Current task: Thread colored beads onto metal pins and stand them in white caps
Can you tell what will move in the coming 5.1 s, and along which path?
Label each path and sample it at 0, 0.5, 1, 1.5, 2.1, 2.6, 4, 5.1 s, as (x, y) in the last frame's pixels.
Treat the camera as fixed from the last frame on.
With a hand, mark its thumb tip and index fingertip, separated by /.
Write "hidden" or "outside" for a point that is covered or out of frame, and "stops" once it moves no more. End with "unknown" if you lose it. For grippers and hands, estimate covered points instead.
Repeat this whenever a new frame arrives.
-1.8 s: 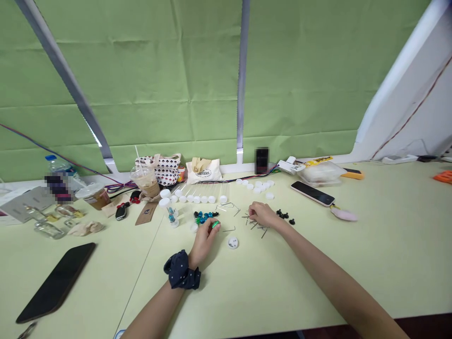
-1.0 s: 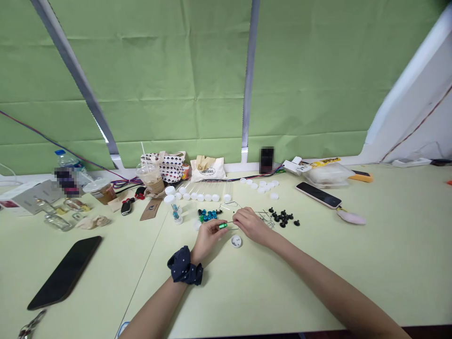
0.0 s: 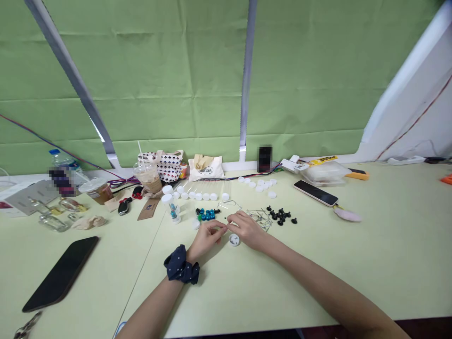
green bead: (218, 226) (216, 227) (216, 226) (217, 230) (222, 239) (223, 239) (218, 234) (219, 232)
bent metal pin: (231, 227) (231, 227) (229, 228) (236, 221) (240, 238) hidden hidden hidden
left hand: (227, 228)/(229, 230) (218, 219)/(220, 221) (217, 219)/(219, 220) (220, 222)/(222, 224) (228, 230)/(227, 236) (228, 231)/(229, 237) (223, 224)/(223, 229) (224, 224)/(222, 229)
right hand: (232, 227)/(228, 230) (252, 216)/(251, 218) (232, 229)/(233, 228) (242, 220)/(240, 224) (243, 238)/(248, 247) (249, 238)/(244, 243) (250, 237)/(245, 246) (246, 243)/(241, 251)

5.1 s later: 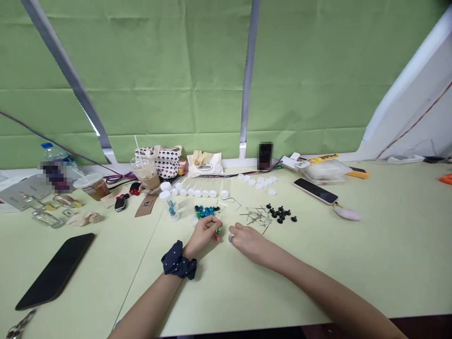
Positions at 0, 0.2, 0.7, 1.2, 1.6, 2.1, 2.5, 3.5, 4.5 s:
left hand: (223, 222)/(221, 227) (222, 220)/(220, 225) (220, 219)/(222, 220) (223, 224)/(224, 221) (223, 225)/(223, 222) (223, 227)/(223, 222) (226, 229)/(224, 225) (228, 227)/(226, 227) (229, 232)/(228, 226)
right hand: (245, 241)/(240, 249) (243, 242)/(239, 249) (239, 220)/(230, 221) (233, 221)/(225, 222) (232, 222)/(230, 225) (232, 223)/(230, 225) (232, 222)/(231, 226) (228, 224)/(226, 223) (231, 219)/(237, 225)

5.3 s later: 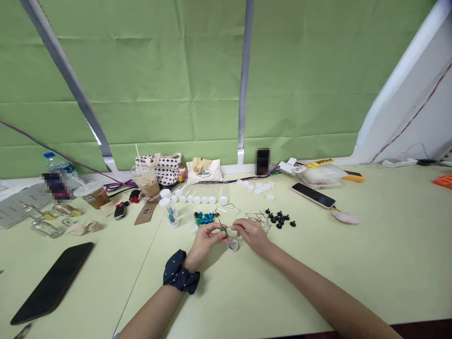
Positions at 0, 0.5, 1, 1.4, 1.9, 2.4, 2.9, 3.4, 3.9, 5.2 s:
bent metal pin: (230, 229) (227, 226) (230, 227) (229, 224) (228, 225) (227, 227) (229, 227) (230, 228) (228, 228) (236, 218)
right hand: (235, 227)/(234, 229) (236, 226)/(234, 225) (237, 221)/(236, 223) (236, 225)/(235, 226) (234, 228)/(234, 227) (234, 228)/(232, 228) (237, 225)/(234, 230) (236, 226)/(235, 232) (235, 226)/(235, 232) (242, 216)/(242, 220)

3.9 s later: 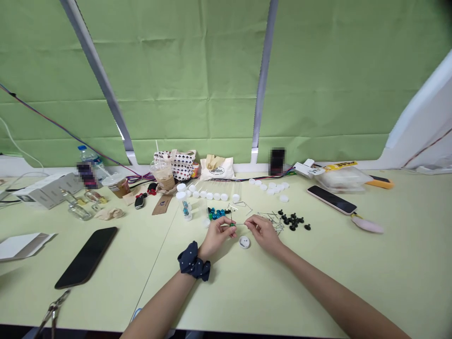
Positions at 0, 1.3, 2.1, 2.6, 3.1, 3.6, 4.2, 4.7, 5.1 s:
bent metal pin: (241, 224) (248, 215) (261, 228) hidden hidden hidden hidden hidden hidden
black flanged plastic piece: hidden hidden hidden (281, 210) (244, 227) (243, 227) (243, 228) (242, 224) (242, 223)
left hand: (237, 228)/(235, 226) (233, 222)/(233, 220) (233, 221)/(233, 222) (230, 219)/(231, 219) (231, 222)/(233, 218) (235, 227)/(236, 222) stops
right hand: (248, 223)/(247, 229) (255, 214)/(255, 218) (264, 230)/(265, 229) (282, 207)/(284, 211) (243, 229)/(246, 229) (241, 231)/(243, 230) (242, 233)/(241, 231) (243, 231)/(243, 225) (245, 227)/(244, 221)

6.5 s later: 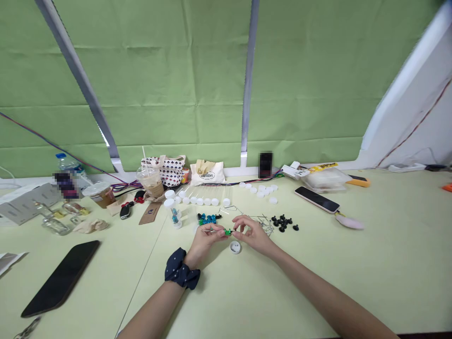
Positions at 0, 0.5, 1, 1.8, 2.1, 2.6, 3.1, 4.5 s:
black flanged plastic piece: (232, 232) (234, 234) (235, 236) (237, 238) (238, 239) (237, 238) (237, 239) (233, 235)

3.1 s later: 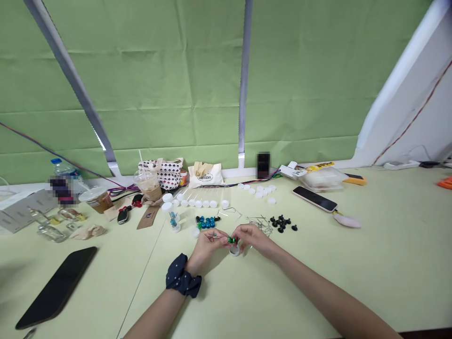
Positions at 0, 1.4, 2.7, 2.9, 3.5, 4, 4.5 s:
green bead: (231, 240) (228, 236) (190, 211) (190, 212) (194, 218) (187, 219) (188, 221)
black flanged plastic piece: (236, 241) (232, 237) (193, 212) (193, 214) (195, 221) hidden hidden
left hand: (228, 239)/(225, 241) (225, 237)/(223, 240) (183, 207)/(186, 202) (187, 209)/(190, 204) (192, 213)/(195, 209) (188, 212)/(189, 207) (190, 211)/(191, 206)

